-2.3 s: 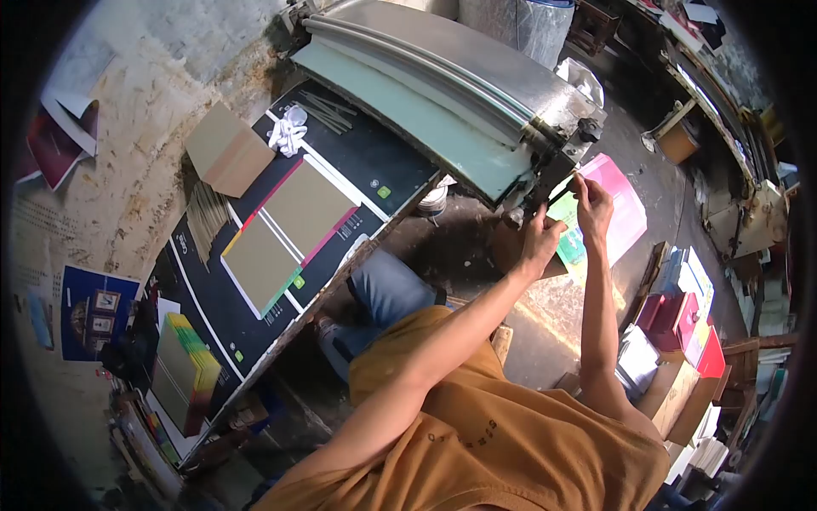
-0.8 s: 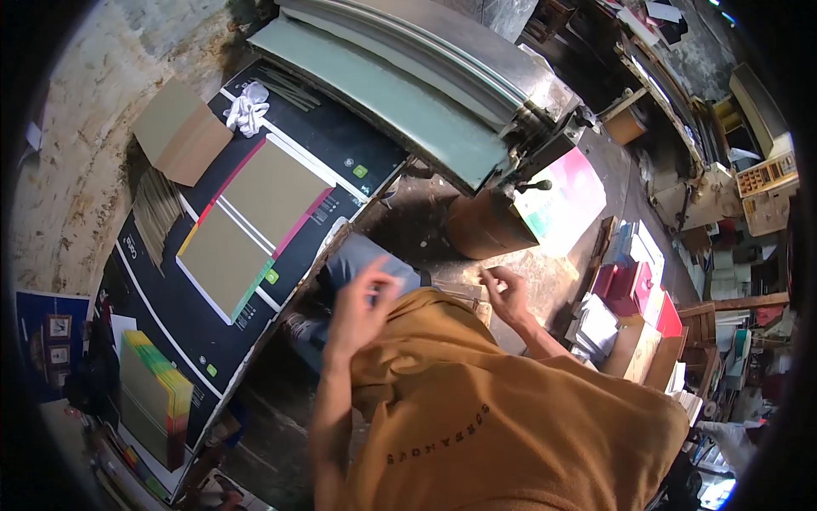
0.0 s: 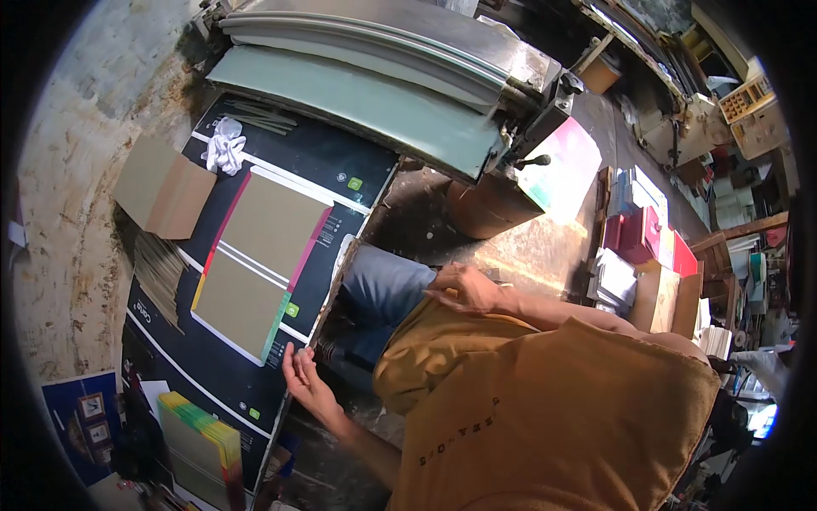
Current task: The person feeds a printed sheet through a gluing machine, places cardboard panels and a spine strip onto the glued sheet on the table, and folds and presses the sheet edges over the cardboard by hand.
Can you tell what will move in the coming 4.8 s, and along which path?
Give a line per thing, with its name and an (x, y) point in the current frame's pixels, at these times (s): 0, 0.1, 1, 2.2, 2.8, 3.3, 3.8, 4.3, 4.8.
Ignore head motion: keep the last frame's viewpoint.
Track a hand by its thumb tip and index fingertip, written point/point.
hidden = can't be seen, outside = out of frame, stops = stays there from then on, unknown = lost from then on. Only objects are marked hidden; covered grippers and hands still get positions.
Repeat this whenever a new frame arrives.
colorful cardboard book cover: (260, 263) (260, 263) (260, 263) (260, 263) (260, 263) (251, 268) (268, 301) (260, 297) (265, 291)
left hand: (302, 357)/(291, 344) (296, 351)/(284, 339) (276, 357)/(292, 349) (275, 269)/(256, 276) (260, 296)/(239, 291) (231, 329)/(216, 332) (249, 346)/(236, 369) (254, 343)/(233, 366) (234, 363)/(232, 368)
right hand: (432, 296)/(433, 293) (434, 297)/(435, 294) (439, 301)/(433, 294) (271, 259)/(260, 221) (270, 254)/(260, 217) (233, 250)/(215, 210) (220, 303)/(198, 263) (217, 286)/(195, 270) (207, 273)/(196, 268)

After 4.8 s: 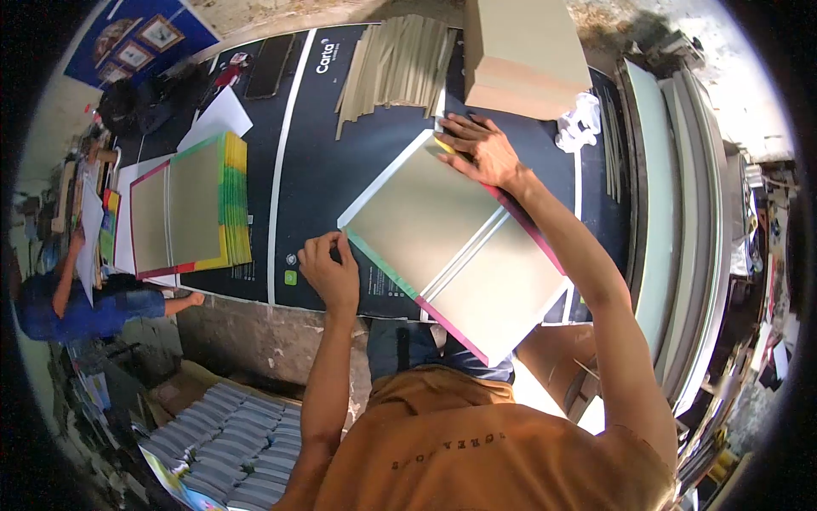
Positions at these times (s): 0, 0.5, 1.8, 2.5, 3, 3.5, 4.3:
colorful cardboard book cover: (460, 252) (460, 252) (466, 255) (456, 266) (461, 262) (457, 263) (443, 260)
left hand: (345, 237)/(335, 233) (351, 229)/(339, 232) (433, 200)/(405, 173) (422, 239)/(384, 213) (406, 240)/(376, 215) (397, 247)/(360, 220) (426, 203)/(392, 197)
right hand: (446, 159)/(440, 136) (446, 161)/(443, 137) (423, 178)/(421, 127) (417, 193)/(418, 149) (414, 202)/(408, 166) (430, 181)/(440, 145) (446, 279)/(480, 250)

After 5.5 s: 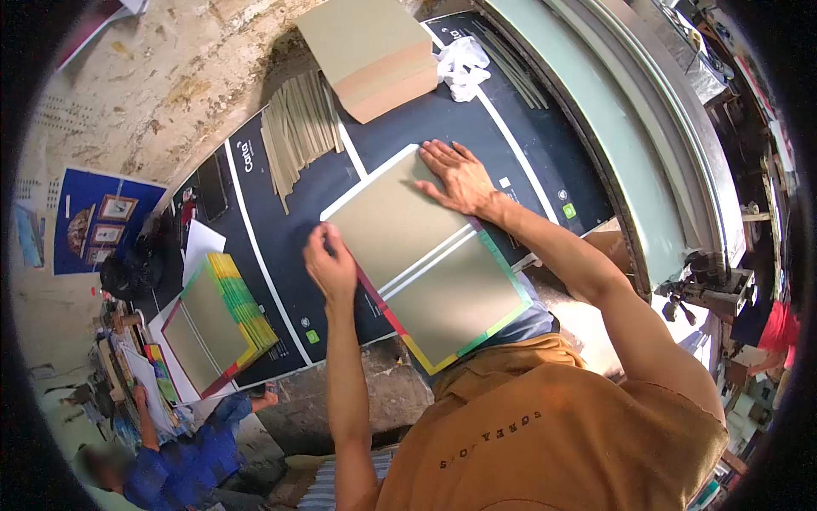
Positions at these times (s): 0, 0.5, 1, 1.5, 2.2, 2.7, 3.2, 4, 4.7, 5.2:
left hand: (338, 230)/(327, 227) (325, 220)/(320, 225) (327, 228)/(320, 226) (399, 199)/(373, 184) (379, 235)/(348, 219) (353, 236)/(325, 220) (352, 250)/(331, 236) (359, 286)/(325, 281) (454, 356)/(465, 354) (444, 362)/(466, 355)
right hand: (423, 184)/(424, 149) (421, 175)/(424, 149) (400, 179)/(418, 144) (402, 187)/(413, 118) (395, 196)/(392, 157) (399, 200)/(399, 165) (372, 213)/(380, 169) (489, 342)/(491, 351) (471, 337)/(474, 341) (531, 290)/(526, 292)

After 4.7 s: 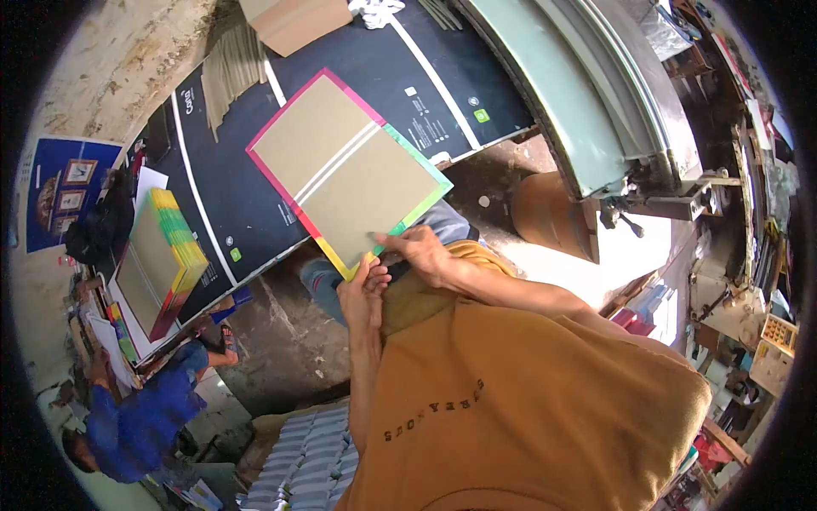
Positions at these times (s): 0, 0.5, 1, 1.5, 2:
colorful cardboard book cover: (341, 166) (333, 166) (322, 142) (312, 134) (322, 121)
left hand: (360, 258)/(374, 258) (353, 266)/(378, 262) (225, 249)/(218, 232) (286, 173)/(256, 163) (287, 167)/(259, 160)
right hand: (379, 239)/(387, 248) (427, 177)/(428, 184) (411, 154)/(396, 122) (270, 124)/(281, 92) (336, 209)/(342, 167)

